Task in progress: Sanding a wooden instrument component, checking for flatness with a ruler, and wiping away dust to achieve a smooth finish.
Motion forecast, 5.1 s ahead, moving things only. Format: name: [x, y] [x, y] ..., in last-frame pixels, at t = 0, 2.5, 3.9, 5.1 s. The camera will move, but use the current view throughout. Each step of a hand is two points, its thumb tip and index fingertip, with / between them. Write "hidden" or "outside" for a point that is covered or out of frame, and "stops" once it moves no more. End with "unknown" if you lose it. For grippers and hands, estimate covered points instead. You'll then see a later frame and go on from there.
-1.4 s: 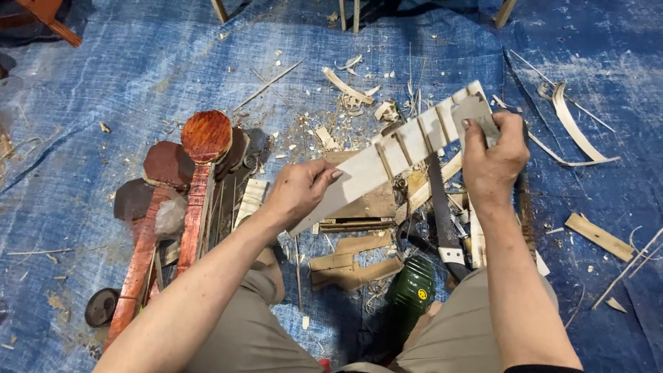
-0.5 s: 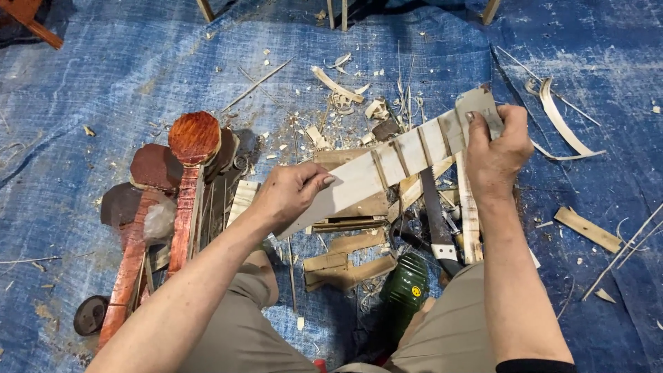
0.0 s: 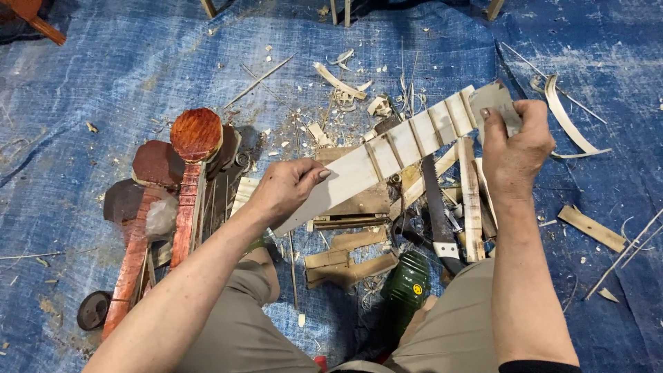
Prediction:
pale wooden fretboard: [377, 159] [212, 255] [215, 237] [215, 237]
pale wooden fretboard: [243, 199] [243, 199] [227, 249] [404, 92]
gray piece of sandpaper: [494, 108] [495, 155] [477, 171] [447, 142]
left hand: [321, 174]/[324, 174] [232, 296]/[204, 297] [235, 281]/[225, 280] [368, 179]/[364, 166]
right hand: [494, 114]/[507, 114] [492, 154]/[487, 163] [476, 171]/[488, 167] [440, 139]/[453, 129]

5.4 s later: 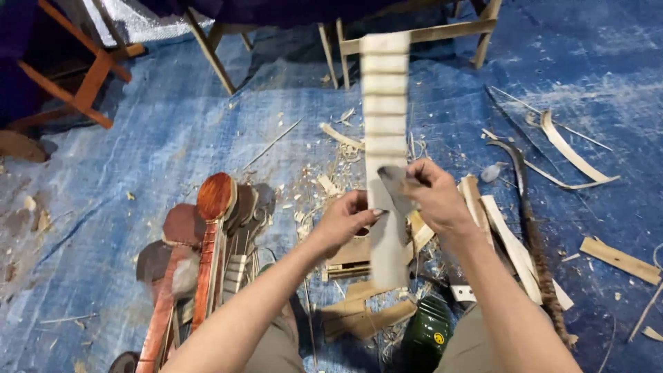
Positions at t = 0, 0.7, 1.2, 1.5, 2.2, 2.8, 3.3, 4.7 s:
pale wooden fretboard: [385, 161] [333, 170] [356, 180] [350, 199] [344, 204] [337, 210] [333, 208] [338, 210]
gray piece of sandpaper: [398, 188] [369, 192] [384, 188] [371, 194] [368, 200] [367, 202] [366, 210] [378, 209]
left hand: [378, 215]/[372, 206] [362, 202]/[361, 207] [344, 201]/[348, 191] [333, 204]/[339, 199] [328, 202]/[336, 201] [327, 205]/[333, 202] [322, 202]/[329, 198] [327, 206]/[333, 205]
right hand: [393, 189]/[407, 176] [361, 183]/[373, 183] [389, 189]/[389, 183] [378, 193]/[379, 188] [378, 199]/[381, 200] [376, 205]/[381, 205] [372, 214]/[378, 211] [387, 213]/[392, 212]

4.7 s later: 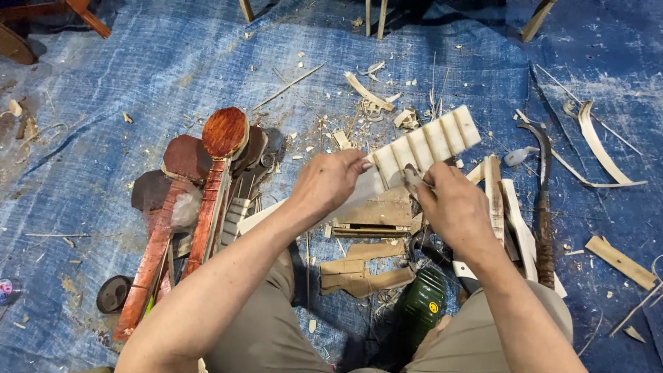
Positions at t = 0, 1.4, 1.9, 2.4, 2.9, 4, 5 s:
pale wooden fretboard: [368, 173] [372, 175] [375, 183] [369, 172] [369, 172] [377, 184] [370, 174]
gray piece of sandpaper: [413, 179] [435, 171] [469, 147] [471, 149] [448, 159] [479, 141] [498, 146]
right hand: [422, 184]/[428, 185] [437, 175]/[447, 175] [468, 146]/[482, 148] [470, 153]/[483, 153] [455, 167]/[467, 164] [479, 145]/[493, 147] [499, 156]/[512, 155]

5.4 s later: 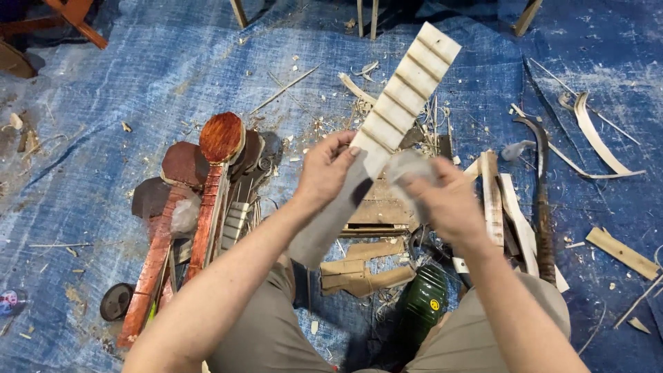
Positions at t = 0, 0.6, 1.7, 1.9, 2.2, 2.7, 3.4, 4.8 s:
pale wooden fretboard: [373, 148] [394, 143] [360, 134] [351, 144] [353, 142] [356, 138] [338, 142] [337, 147]
gray piece of sandpaper: [410, 176] [394, 179] [392, 167] [398, 165] [400, 160] [397, 177] [418, 155] [412, 154]
left hand: [355, 151]/[358, 136] [370, 148]/[381, 144] [376, 195]/[376, 150] [380, 200]/[380, 165] [378, 206]/[380, 163] [372, 203]/[373, 167] [383, 184]/[380, 158] [372, 189]/[368, 167]
right hand: [402, 179]/[409, 164] [383, 180]/[400, 175] [401, 184]/[382, 166] [409, 176]/[385, 164] [406, 170]/[386, 164] [406, 183]/[384, 181] [423, 163]/[407, 154] [417, 174]/[406, 158]

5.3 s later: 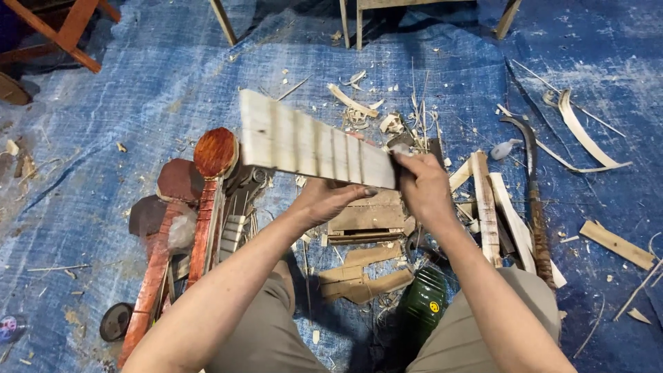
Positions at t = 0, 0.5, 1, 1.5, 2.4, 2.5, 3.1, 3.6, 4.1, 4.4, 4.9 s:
pale wooden fretboard: [334, 153] [334, 145] [324, 142] [323, 143] [335, 144] [331, 141] [326, 140] [324, 140] [329, 147] [340, 136] [342, 128]
gray piece of sandpaper: [400, 156] [404, 156] [407, 160] [407, 160] [385, 162] [399, 163] [401, 163] [396, 159] [386, 167] [391, 158] [384, 171]
left hand: [378, 190]/[370, 178] [366, 194]/[364, 172] [358, 180]/[352, 162] [357, 187]/[351, 177] [370, 190]/[367, 172] [364, 187]/[359, 168] [359, 186]/[357, 170] [362, 185]/[356, 172] [377, 187]/[371, 181] [371, 204]/[367, 165] [371, 200]/[368, 156]
right hand: [404, 175]/[394, 159] [406, 168]/[400, 160] [408, 176]/[399, 159] [405, 156]/[410, 164] [391, 178]/[379, 159] [395, 179]/[388, 161] [401, 165]/[401, 166] [397, 169]/[388, 158] [392, 170]/[377, 165] [397, 164]/[378, 159] [393, 180]/[373, 176]

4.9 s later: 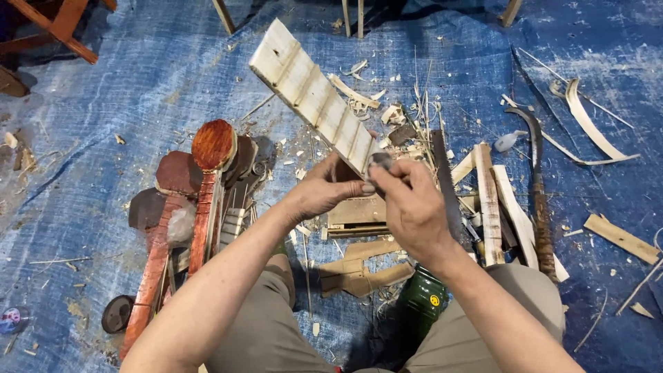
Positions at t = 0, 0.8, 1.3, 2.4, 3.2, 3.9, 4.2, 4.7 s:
pale wooden fretboard: [337, 122] [339, 122] [328, 129] [318, 131] [319, 139] [329, 140] [329, 145] [320, 139]
gray piece of sandpaper: [379, 166] [380, 168] [378, 164] [394, 154] [401, 153] [380, 155] [402, 152] [406, 151]
left hand: [368, 195]/[364, 151] [373, 194]/[370, 145] [370, 189]/[369, 153] [368, 167]/[365, 159] [360, 184]/[358, 173] [367, 189]/[368, 169] [372, 190]/[370, 178] [362, 183]/[358, 175]
right hand: [389, 175]/[368, 171] [388, 177]/[368, 173] [386, 177]/[364, 169] [392, 168]/[386, 154] [401, 162]/[393, 155] [381, 168]/[372, 156] [401, 165]/[392, 155] [400, 162]/[394, 153]

